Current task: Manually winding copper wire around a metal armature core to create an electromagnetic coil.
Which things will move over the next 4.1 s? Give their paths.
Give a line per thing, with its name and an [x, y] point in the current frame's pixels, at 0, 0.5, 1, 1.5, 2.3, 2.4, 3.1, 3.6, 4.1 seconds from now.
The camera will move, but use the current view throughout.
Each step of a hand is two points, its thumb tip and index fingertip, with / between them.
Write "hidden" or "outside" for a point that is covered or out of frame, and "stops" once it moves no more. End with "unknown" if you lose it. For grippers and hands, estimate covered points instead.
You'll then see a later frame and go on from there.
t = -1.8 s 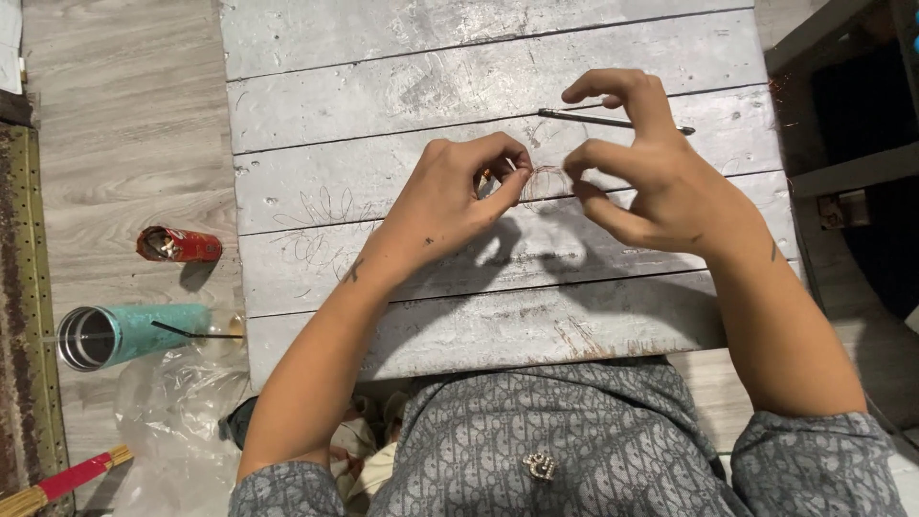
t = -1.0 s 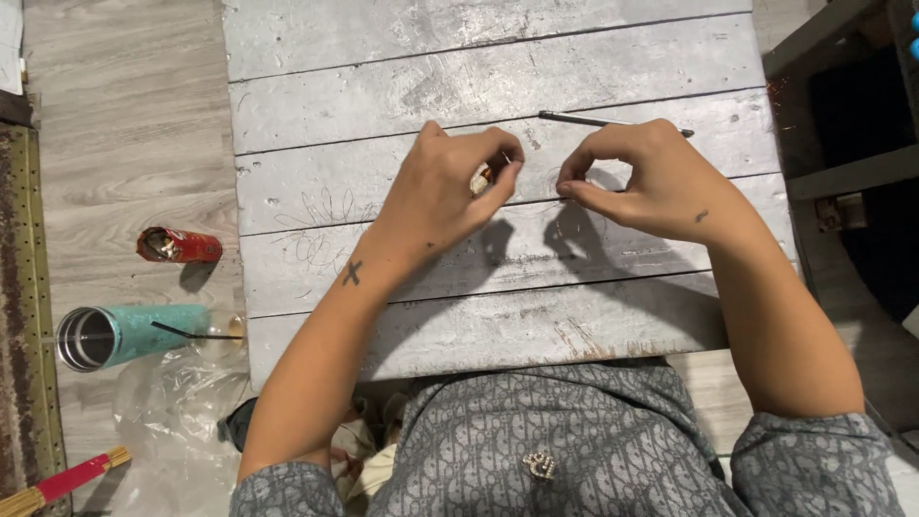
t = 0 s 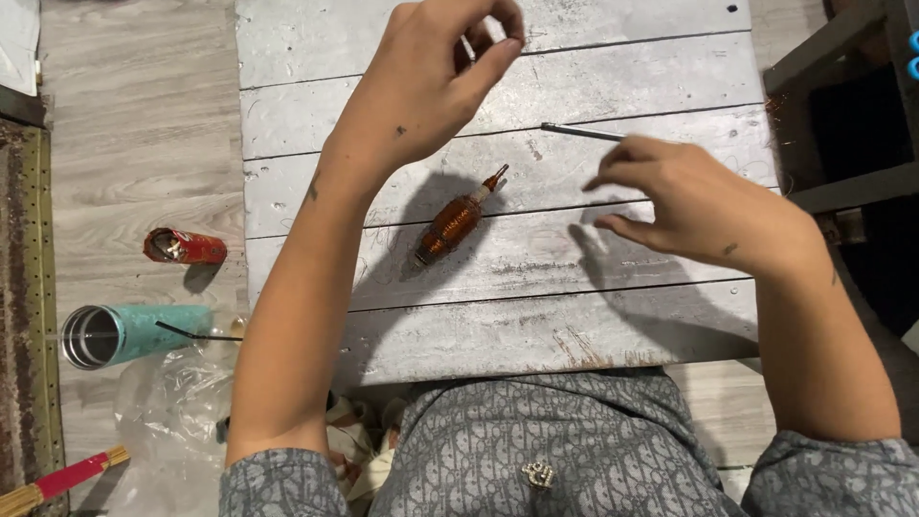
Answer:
copper-wound metal armature core: [452, 224] [452, 224] [469, 195] [474, 188] [438, 151] [427, 146] [441, 175] [418, 155] [444, 169]
thin loose copper wire: [538, 129] [535, 145] [532, 158] [536, 150] [531, 182] [528, 175] [490, 115] [476, 145] hidden
left hand: [511, 42]/[514, 40] [600, 89]/[611, 78] [483, 202]/[474, 155] [492, 186]/[486, 184] [471, 137]/[478, 102] [460, 130]/[467, 95] [475, 166]/[489, 128] [455, 140]/[449, 118] [485, 173]/[463, 157]
right hand: [601, 223]/[596, 190] [515, 156]/[507, 149] [534, 137]/[515, 152] [554, 148]/[554, 188] [518, 111]/[506, 91] [506, 127]/[495, 118] [506, 81]/[516, 94] [499, 160]/[516, 181] [509, 176]/[512, 182]

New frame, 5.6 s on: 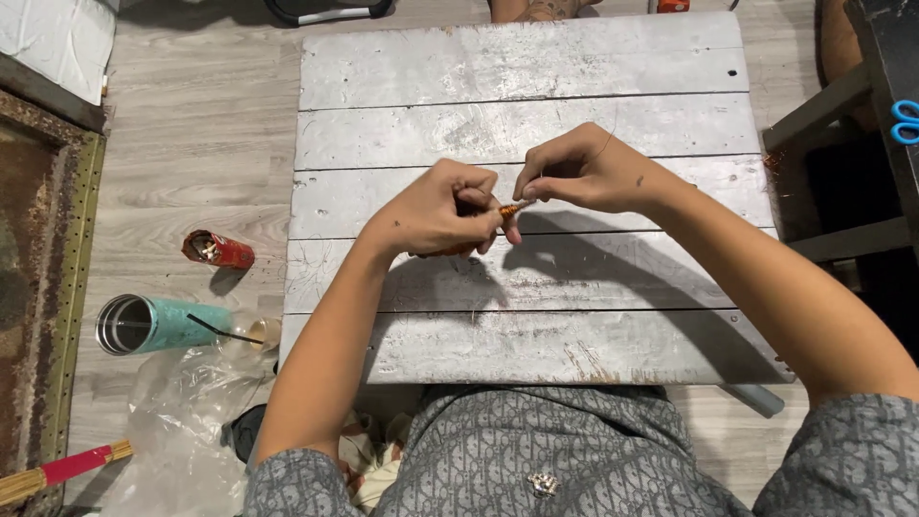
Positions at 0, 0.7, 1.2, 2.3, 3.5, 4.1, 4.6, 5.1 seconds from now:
thin loose copper wire: [523, 194] [511, 196] [502, 198] [505, 193] hidden hidden hidden hidden
left hand: [499, 221]/[466, 213] [495, 196]/[448, 197] [497, 228]/[442, 219] [503, 235]/[458, 228] [502, 203]/[465, 207] [501, 220]/[472, 214] [498, 205]/[490, 176] [509, 213]/[498, 177]
right hand: [527, 191]/[518, 196] [504, 186]/[512, 194] [513, 191]/[510, 196] [523, 167]/[528, 180] [526, 191]/[530, 203] [528, 195]/[516, 206] [529, 189]/[539, 203] [533, 198]/[521, 210]

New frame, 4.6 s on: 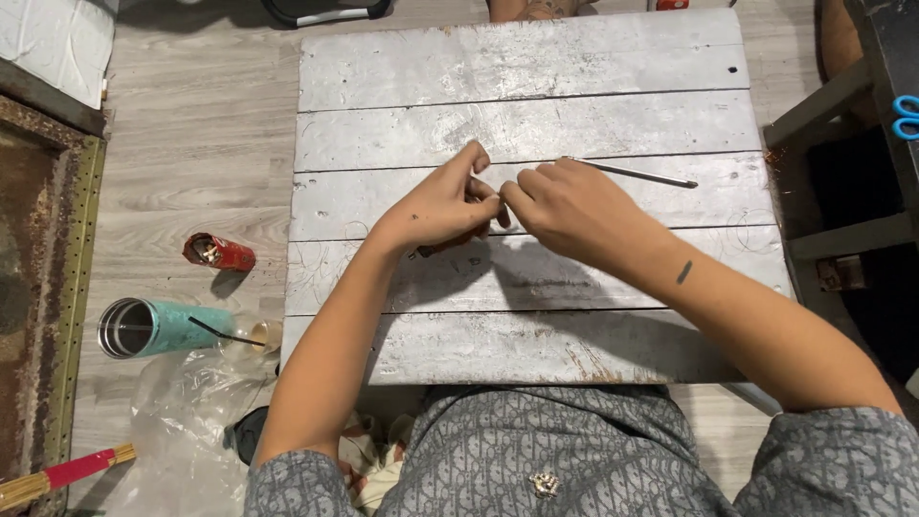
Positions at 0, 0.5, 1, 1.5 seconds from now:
copper-wound metal armature core: [457, 238] [463, 239] [460, 235] [466, 222]
left hand: [494, 205]/[486, 177] [505, 214]/[494, 178] [503, 204]/[495, 169] [504, 179]/[507, 178]
right hand: [525, 189]/[535, 202] [529, 198]/[518, 210] [536, 194]/[532, 200] [528, 182]/[519, 195]

